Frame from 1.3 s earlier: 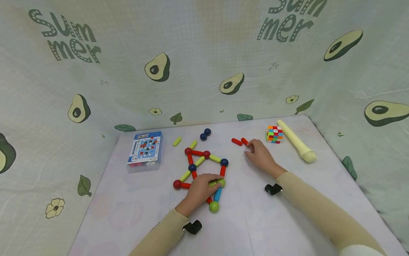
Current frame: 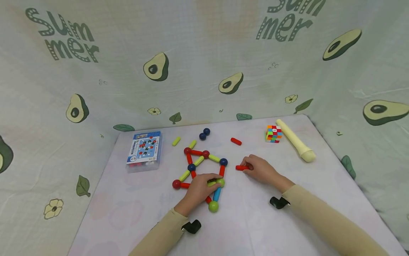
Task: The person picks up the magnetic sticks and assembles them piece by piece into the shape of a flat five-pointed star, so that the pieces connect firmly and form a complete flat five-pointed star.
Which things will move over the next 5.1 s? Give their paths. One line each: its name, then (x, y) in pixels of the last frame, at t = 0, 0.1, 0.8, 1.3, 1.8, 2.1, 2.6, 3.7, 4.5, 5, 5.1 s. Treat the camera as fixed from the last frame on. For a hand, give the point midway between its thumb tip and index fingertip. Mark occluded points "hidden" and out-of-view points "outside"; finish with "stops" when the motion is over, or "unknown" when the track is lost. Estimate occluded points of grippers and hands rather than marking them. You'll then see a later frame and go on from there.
red magnetic stick: (242, 168) (239, 172) (230, 179) stops
red magnetic stick: (236, 142) (236, 142) (236, 142) (236, 142) (236, 142) (236, 141) (237, 151) (234, 166) stops
right hand: (244, 172) (242, 176) (233, 182) (236, 169) (242, 145) (238, 142) (239, 154) (235, 169) (231, 160) (214, 147) (211, 146)

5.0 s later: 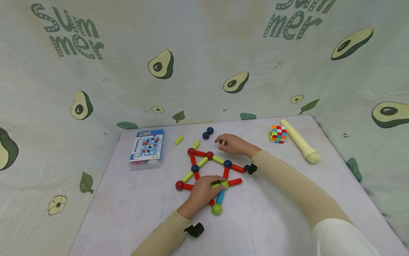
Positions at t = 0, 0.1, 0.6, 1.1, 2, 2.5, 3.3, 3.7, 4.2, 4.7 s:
right hand: (218, 146) (215, 145) (200, 143) (193, 149) (195, 147) (199, 143) (207, 137) (207, 137) (209, 138) (212, 140)

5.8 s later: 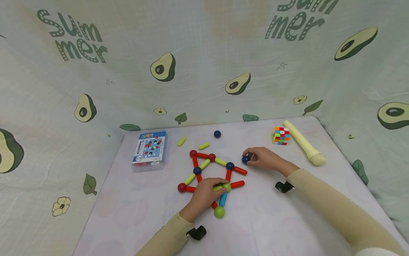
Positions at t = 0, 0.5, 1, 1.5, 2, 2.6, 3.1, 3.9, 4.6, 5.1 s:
magnetic stick-and-ball star frame: (206, 177) (206, 177) (206, 177) (206, 177) (206, 177) (207, 178) (213, 176) (219, 177) (227, 176) (235, 177)
red magnetic stick: (238, 184) (238, 184) (238, 184) (238, 184) (238, 183) (238, 183) (237, 183) (240, 170) (244, 159) (236, 153)
red magnetic stick: (240, 171) (240, 171) (240, 171) (239, 172) (239, 173) (239, 173) (236, 171) (241, 167) (235, 155) (227, 153)
dark blue magnetic ball: (245, 159) (253, 174) (251, 175) (249, 178) (249, 179) (249, 179) (248, 180) (245, 164) (244, 151) (231, 146)
left hand: (230, 189) (230, 189) (230, 189) (230, 189) (230, 189) (230, 189) (204, 175) (203, 181) (216, 193) (237, 200)
right hand: (248, 162) (255, 177) (252, 178) (246, 180) (246, 181) (247, 182) (238, 184) (236, 188) (245, 172) (245, 162)

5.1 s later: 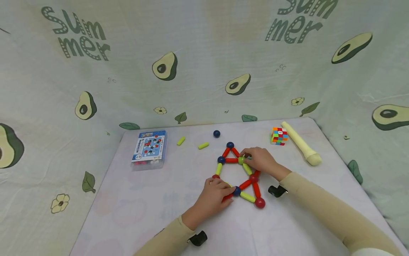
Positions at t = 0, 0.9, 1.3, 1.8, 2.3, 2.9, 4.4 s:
lime green magnetic stick: (204, 145) (204, 145) (204, 145) (204, 145) (204, 145) (204, 145) (213, 162)
left hand: (236, 198) (219, 183) (221, 185) (222, 186) (198, 164) (200, 146) (211, 163)
right hand: (244, 161) (237, 159) (225, 163) stops

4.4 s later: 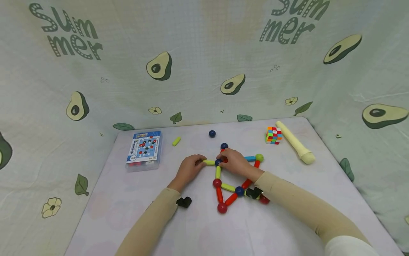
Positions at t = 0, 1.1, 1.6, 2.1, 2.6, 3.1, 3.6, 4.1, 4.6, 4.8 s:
lime green magnetic stick: (176, 141) (176, 141) (177, 141) (181, 147) (190, 163) (204, 180) (204, 179) (208, 178) stops
left hand: (207, 163) (181, 146) (175, 141) (180, 148) (190, 165) (203, 182) (203, 181) (206, 177) stops

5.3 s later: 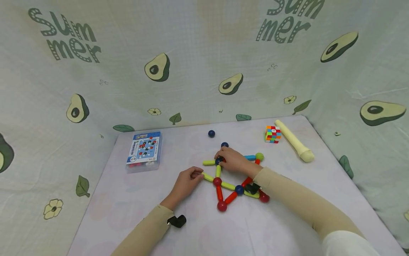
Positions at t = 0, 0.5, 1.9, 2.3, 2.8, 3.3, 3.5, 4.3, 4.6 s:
dark blue magnetic ball: (212, 134) (212, 134) (212, 132) (211, 134) (205, 142) (201, 151) (200, 154) (200, 163) (200, 163)
left hand: (204, 175) (201, 154) (213, 131) (212, 134) (207, 141) (202, 151) (201, 154) (200, 163) (200, 162)

